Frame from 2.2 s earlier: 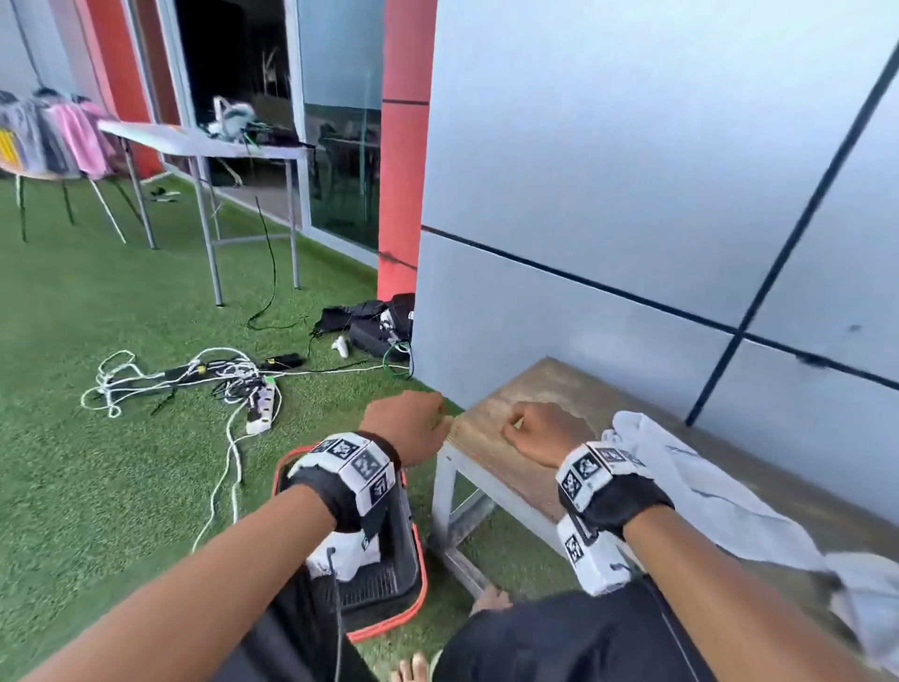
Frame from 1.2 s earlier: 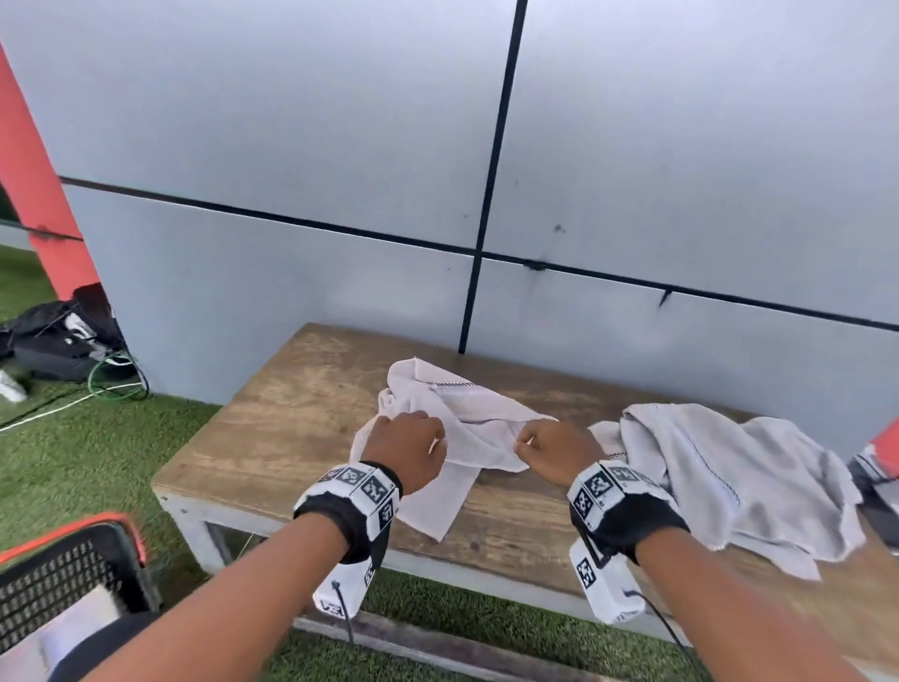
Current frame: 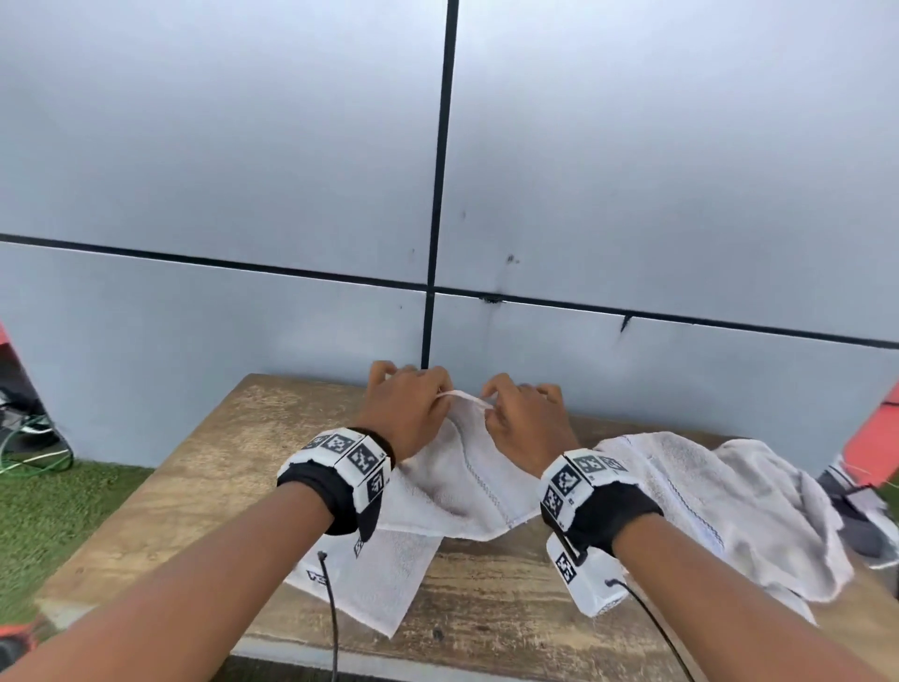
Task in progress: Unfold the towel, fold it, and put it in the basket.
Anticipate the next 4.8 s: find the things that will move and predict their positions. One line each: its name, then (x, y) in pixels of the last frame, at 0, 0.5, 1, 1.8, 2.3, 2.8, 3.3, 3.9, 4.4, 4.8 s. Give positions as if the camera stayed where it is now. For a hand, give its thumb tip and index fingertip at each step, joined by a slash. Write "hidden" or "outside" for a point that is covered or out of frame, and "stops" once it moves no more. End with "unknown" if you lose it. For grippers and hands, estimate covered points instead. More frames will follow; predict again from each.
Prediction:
light grey towel with checkered stripe: (435, 499) (366, 585) (401, 561) hidden hidden outside (454, 556) (418, 466) (416, 432) (382, 583)
left hand: (450, 389)/(450, 390) (422, 293)/(403, 297) (282, 160)/(283, 189) unknown
right hand: (489, 407)/(483, 394) (502, 364)/(505, 364) (650, 274)/(643, 282) unknown

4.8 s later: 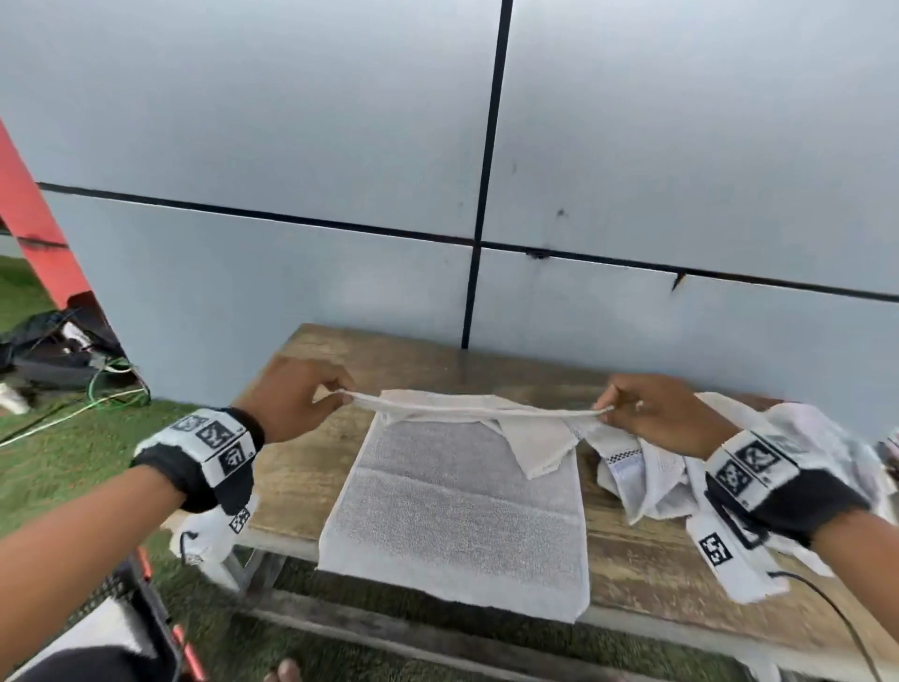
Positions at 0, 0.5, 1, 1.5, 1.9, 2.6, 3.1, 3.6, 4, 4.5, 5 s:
light grey towel with checkered stripe: (461, 492) (464, 497) (471, 470) (475, 475) (475, 477) (476, 496) (476, 491) (534, 510) (514, 543) (489, 477) (484, 518)
left hand: (353, 397)/(355, 397) (355, 498)/(365, 500) (376, 459)/(383, 464) (350, 522)/(355, 514) (339, 535)/(358, 523) (345, 576)/(354, 557) (339, 533)/(347, 516) (334, 428)/(330, 413) (349, 402)/(360, 393) (365, 362)/(369, 354) (358, 437)/(360, 430)
right hand: (600, 423)/(603, 419) (561, 534)/(557, 531) (574, 470)/(564, 478) (604, 543)/(597, 536) (596, 560)/(584, 550) (594, 617)/(585, 580) (616, 593)/(609, 571) (754, 515)/(755, 498) (696, 452)/(697, 448) (622, 389)/(621, 381) (613, 487)/(607, 472)

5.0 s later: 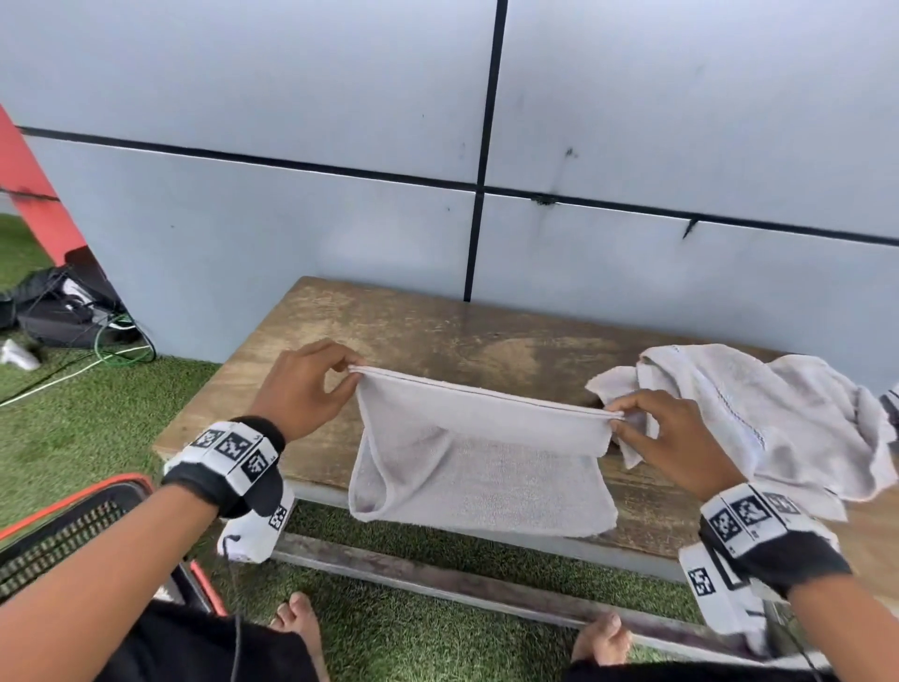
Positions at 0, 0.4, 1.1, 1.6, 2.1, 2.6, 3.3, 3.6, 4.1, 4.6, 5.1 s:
light grey towel with checkered stripe: (485, 457) (483, 413) (484, 457) (483, 437) (484, 397) (482, 433) (483, 438) (484, 438) (483, 438) (489, 413) (512, 471)
left hand: (358, 379)/(361, 372) (367, 301)/(372, 292) (376, 486)/(369, 479) (375, 449)/(378, 442) (380, 277)/(387, 273) (379, 373)/(381, 363) (383, 451)/(380, 440) (396, 459)/(399, 430) (381, 449)/(384, 429) (378, 330)/(366, 329) (380, 278)/(368, 290)
right hand: (613, 428)/(608, 413) (614, 344)/(612, 339) (610, 490)/(603, 480) (593, 482)/(588, 474) (624, 326)/(618, 322) (617, 417)/(616, 408) (602, 476)/(599, 467) (597, 465)/(595, 454) (598, 464)/(597, 454) (659, 369)/(658, 367) (701, 330)/(697, 340)

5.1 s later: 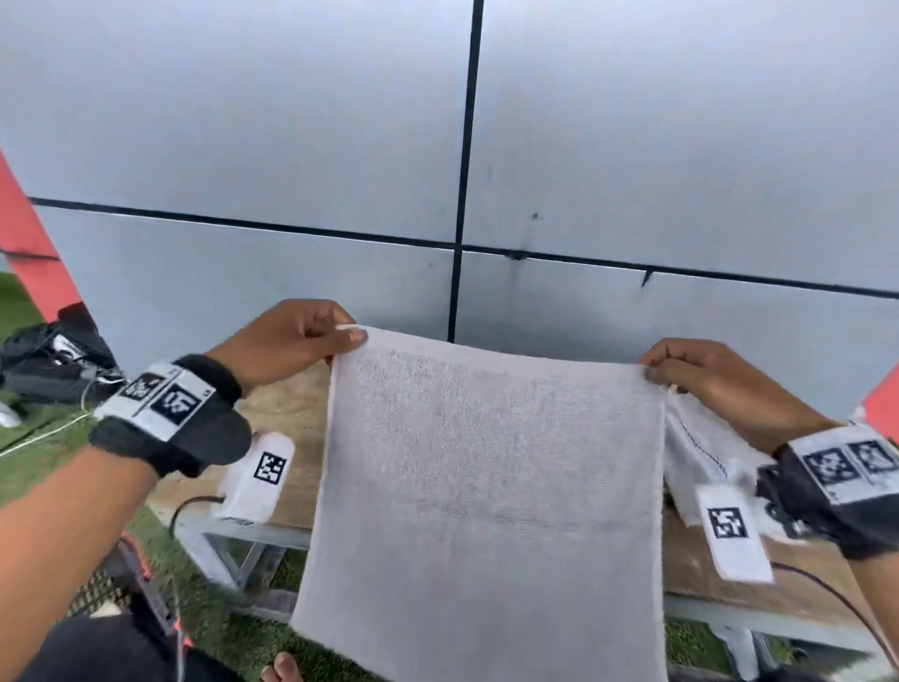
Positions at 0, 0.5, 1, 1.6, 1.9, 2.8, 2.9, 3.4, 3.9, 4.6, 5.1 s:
light grey towel with checkered stripe: (489, 506) (474, 474) (466, 520) (467, 472) (467, 479) (466, 514) (467, 511) (465, 559) (457, 528) (463, 516) (443, 512)
left hand: (367, 336)/(357, 345) (375, 362)/(373, 356) (347, 529)/(349, 528) (361, 468)/(364, 462) (345, 516)/(352, 500) (341, 549)/(344, 539) (346, 536)/(349, 524) (355, 476)/(347, 490) (360, 453)/(355, 463) (461, 506)/(452, 461) (416, 482)/(399, 439)
right hand: (647, 373)/(643, 382) (588, 380)/(585, 376) (581, 552)/(578, 550) (573, 483)/(567, 477) (586, 516)/(581, 506) (593, 598)/(582, 574) (594, 579)/(587, 560) (592, 509)/(588, 521) (565, 477)/(561, 483) (485, 525)/(492, 482) (569, 490)/(570, 483)

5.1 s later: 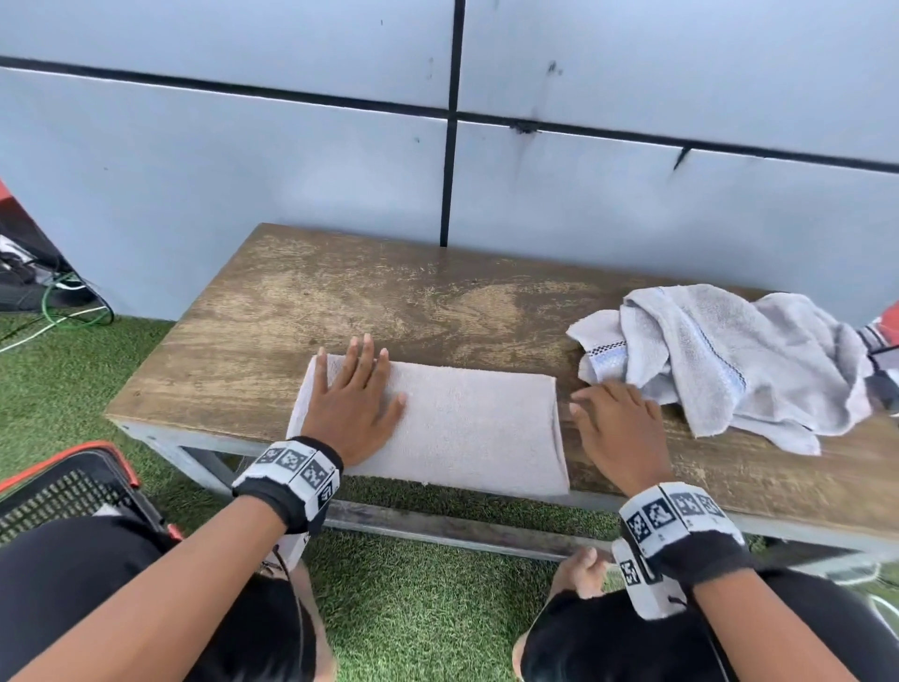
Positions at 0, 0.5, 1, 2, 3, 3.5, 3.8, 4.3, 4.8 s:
light grey towel with checkered stripe: (435, 425) (429, 422) (429, 423) (428, 423) (408, 405) (435, 408) (451, 407) (419, 398) (400, 397)
left hand: (404, 394)/(385, 348) (455, 439)/(435, 387) (455, 439)/(434, 385) (393, 410)/(380, 364) (501, 513)/(508, 465) (527, 503)/(537, 491) (504, 466)/(512, 455) (366, 387)/(359, 388) (319, 377)/(316, 384)
right hand: (574, 403)/(575, 394) (543, 389)/(553, 404) (548, 396)/(554, 390) (503, 430)/(529, 385) (538, 392)/(539, 384) (555, 398)/(563, 393) (583, 398)/(573, 383) (466, 324)/(455, 322) (391, 325)/(396, 329)

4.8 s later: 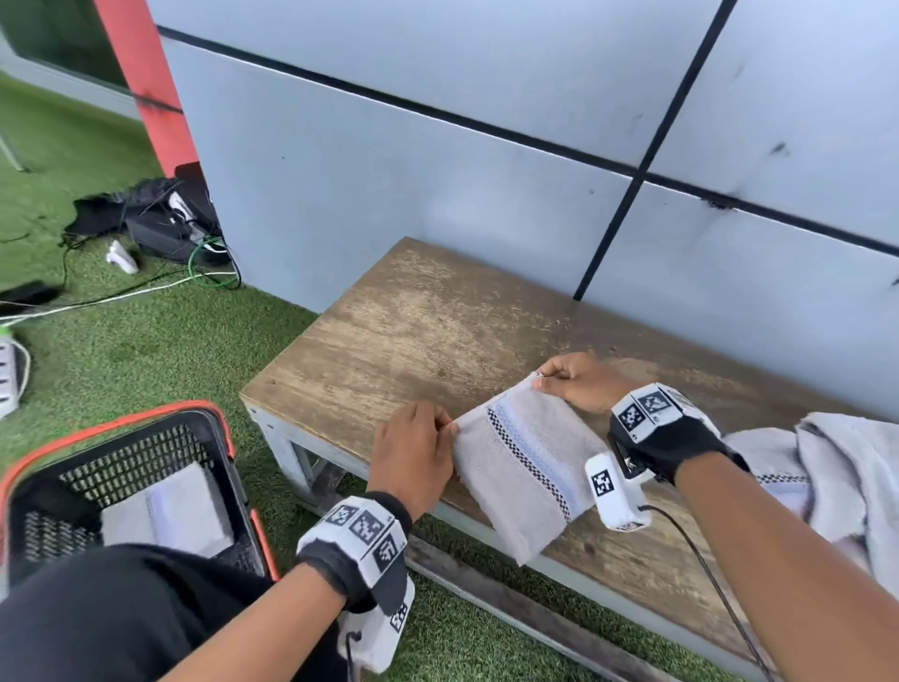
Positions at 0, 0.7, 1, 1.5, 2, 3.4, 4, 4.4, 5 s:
light grey towel with checkered stripe: (528, 464) (563, 506) (589, 543) (587, 545) (588, 541) (587, 537) (588, 539) (601, 539) (604, 628)
left hand: (453, 420)/(447, 427) (495, 435)/(500, 439) (548, 444)/(558, 444) (577, 464)/(572, 466) (570, 454)/(568, 459) (546, 470)/(533, 429) (546, 497)/(513, 517) (554, 486)/(539, 500) (549, 577)/(554, 574)
right hand: (530, 381)/(531, 385) (581, 433)/(576, 430) (659, 502)/(653, 486) (662, 502)/(656, 488) (662, 490)/(663, 494) (667, 522)/(669, 502) (649, 530)/(649, 551) (673, 528)/(672, 522) (679, 615)/(666, 592)

